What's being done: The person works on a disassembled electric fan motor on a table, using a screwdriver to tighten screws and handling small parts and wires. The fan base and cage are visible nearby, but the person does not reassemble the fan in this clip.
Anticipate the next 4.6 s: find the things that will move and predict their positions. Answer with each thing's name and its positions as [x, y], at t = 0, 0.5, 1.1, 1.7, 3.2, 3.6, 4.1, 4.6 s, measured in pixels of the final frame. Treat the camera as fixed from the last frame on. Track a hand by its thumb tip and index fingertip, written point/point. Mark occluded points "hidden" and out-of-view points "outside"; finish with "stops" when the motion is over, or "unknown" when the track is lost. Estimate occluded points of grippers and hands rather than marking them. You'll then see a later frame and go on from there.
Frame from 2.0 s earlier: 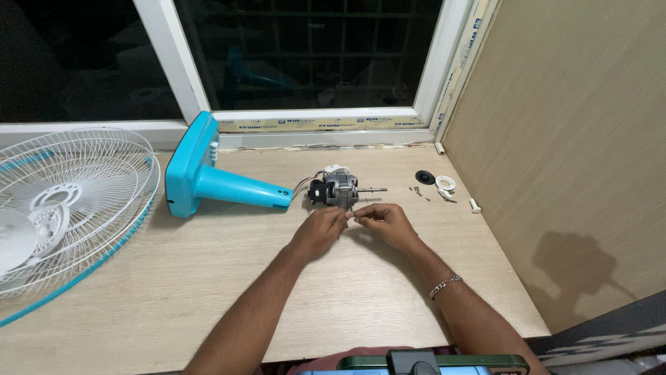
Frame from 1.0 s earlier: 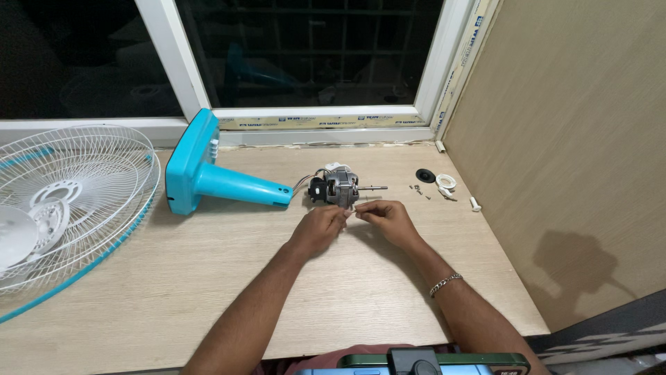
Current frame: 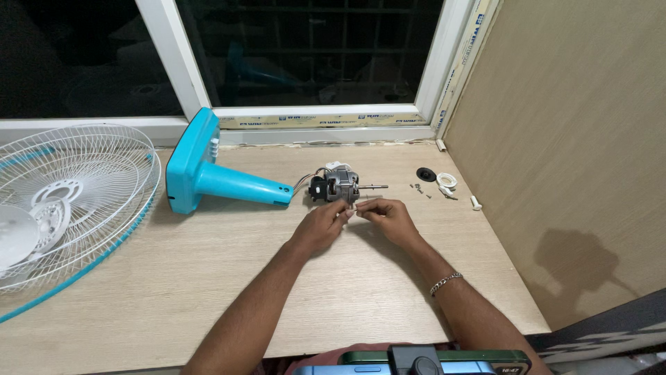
grey metal fan motor: [339, 186] [339, 186] [339, 186] [339, 186] [339, 186] [339, 186] [358, 184] [341, 189]
small metal bolt: [352, 210] [351, 204] [381, 194] [409, 185] hidden [434, 198] stops
left hand: [351, 211]/[347, 218] [346, 207]/[353, 204] [366, 223]/[371, 211] [403, 201]/[402, 190] [418, 197]/[415, 190] [417, 194]/[414, 187] [380, 171]/[376, 167] [328, 176]/[331, 171]
right hand: [364, 214]/[358, 210] [372, 200]/[370, 187] [378, 206]/[358, 209] [409, 187]/[407, 186] [433, 179]/[438, 176] [439, 164]/[444, 167] [394, 175]/[399, 174] [391, 189]/[387, 183]

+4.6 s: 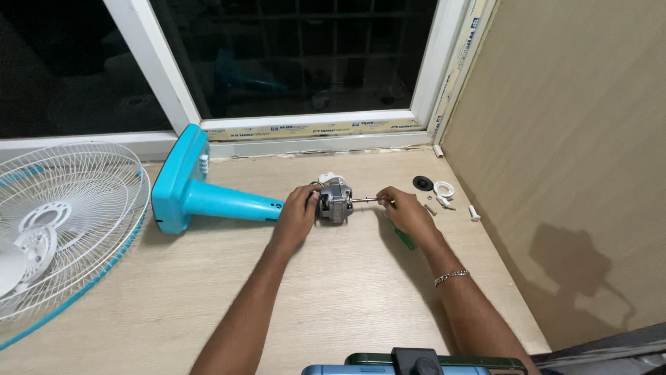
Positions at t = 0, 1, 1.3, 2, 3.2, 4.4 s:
white plastic oscillation knob: [473, 214] [473, 214] [473, 214] [473, 214] [473, 214] [459, 214]
left hand: [316, 193]/[320, 186] [316, 214]/[309, 201] [320, 222]/[310, 200] [324, 228]/[320, 209] [344, 244]/[333, 209] [322, 225]/[320, 207]
right hand: [382, 202]/[379, 196] [363, 215]/[369, 217] [364, 214]/[372, 215] [359, 212]/[357, 203] [344, 223]/[343, 212] [455, 215]/[465, 208]

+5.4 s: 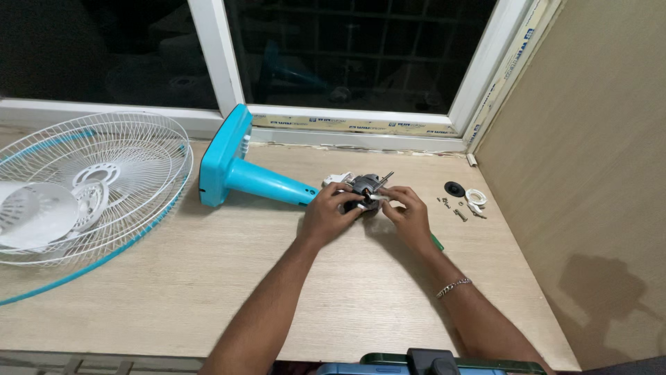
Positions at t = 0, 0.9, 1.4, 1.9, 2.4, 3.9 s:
white plastic oscillation knob: [379, 198] [370, 207] stops
right hand: [381, 205]/[379, 194] [381, 217]/[381, 207] [380, 220]/[380, 207] [381, 221]/[376, 208] [377, 224]/[377, 211] [378, 218]/[377, 206]

